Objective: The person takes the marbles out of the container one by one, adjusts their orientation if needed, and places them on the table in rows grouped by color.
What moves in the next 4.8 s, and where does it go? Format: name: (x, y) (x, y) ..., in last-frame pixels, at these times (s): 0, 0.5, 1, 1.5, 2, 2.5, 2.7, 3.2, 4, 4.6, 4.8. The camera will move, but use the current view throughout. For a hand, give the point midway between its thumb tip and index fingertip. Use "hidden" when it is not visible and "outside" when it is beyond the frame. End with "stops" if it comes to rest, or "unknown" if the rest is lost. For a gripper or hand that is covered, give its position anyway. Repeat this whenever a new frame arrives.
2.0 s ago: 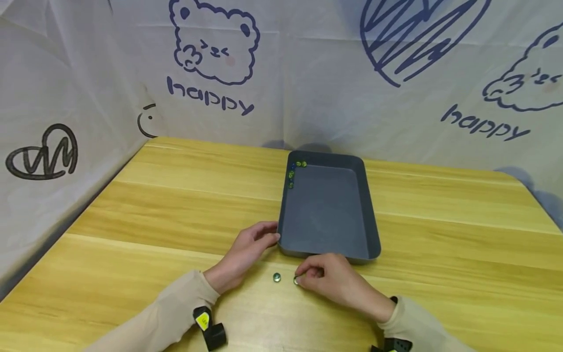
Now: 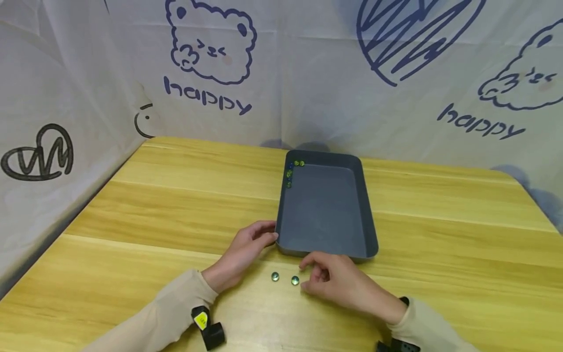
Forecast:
right hand: (297, 273) (303, 261) (319, 233) (321, 233) (321, 232) (321, 225) (325, 203) (324, 163) (308, 151) (297, 161) (295, 165)

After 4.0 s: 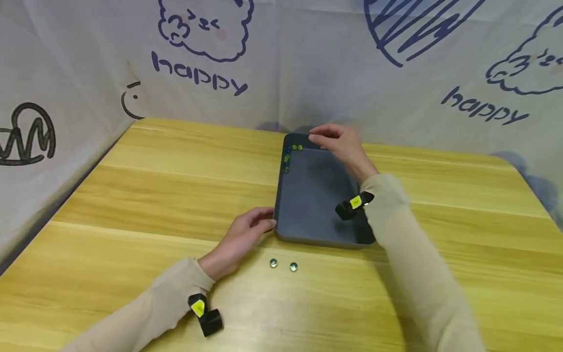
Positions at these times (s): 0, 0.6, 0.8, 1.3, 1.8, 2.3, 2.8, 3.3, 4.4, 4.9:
right hand: (307, 137) (296, 147) (293, 152) (288, 160) (286, 162) (286, 164) (284, 165) (284, 167) (285, 165) (286, 156)

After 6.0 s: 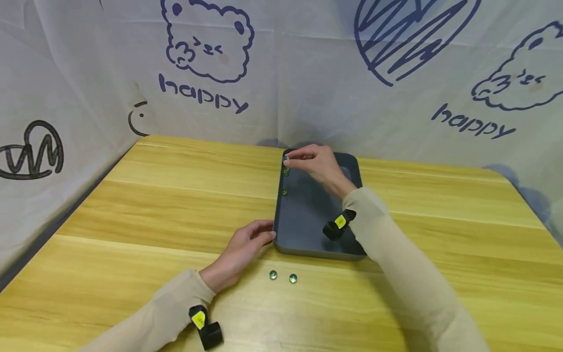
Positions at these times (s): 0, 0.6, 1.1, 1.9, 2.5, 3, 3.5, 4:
blue-green glass marble: (286, 159) (285, 177) (285, 185) (291, 200) (290, 216) (299, 233) (305, 249) (310, 262)
right hand: (284, 162) (284, 179) (284, 186) (288, 199) (288, 216) (295, 231) (302, 246) (307, 258)

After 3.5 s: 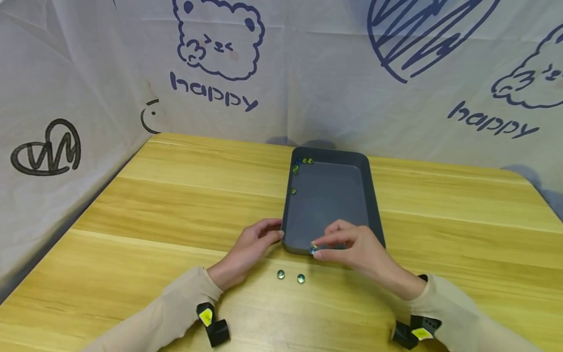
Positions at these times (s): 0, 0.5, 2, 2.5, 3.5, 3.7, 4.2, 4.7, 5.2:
blue-green glass marble: (314, 249) (319, 262) (318, 282) stops
right hand: (311, 245) (315, 258) (312, 277) (314, 276) (314, 276) (314, 276) (315, 275) (320, 271) (331, 260)

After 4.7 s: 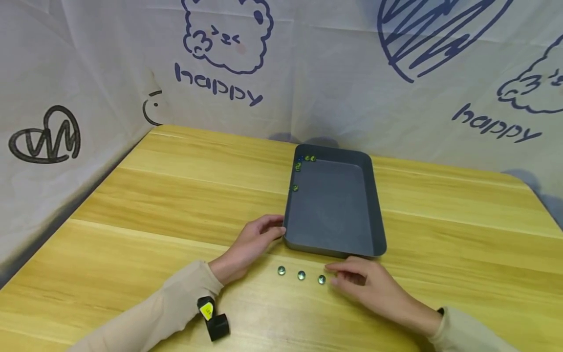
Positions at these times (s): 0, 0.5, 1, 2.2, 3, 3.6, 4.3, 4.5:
right hand: (323, 269) (335, 258) (343, 211) (323, 148) (309, 155) (300, 159) stops

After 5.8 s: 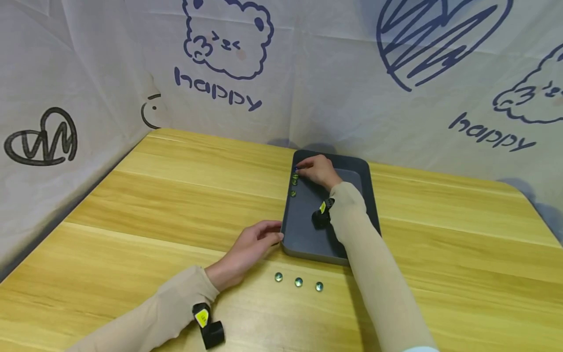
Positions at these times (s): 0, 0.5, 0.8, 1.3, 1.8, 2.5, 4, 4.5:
dark blue glass marble: (296, 170) (297, 169) (296, 169) (298, 167) (302, 166) (303, 164) (321, 166) (326, 162)
right hand: (294, 169) (294, 170) (293, 169) (295, 168) (298, 168) (300, 165) (318, 168) (322, 163)

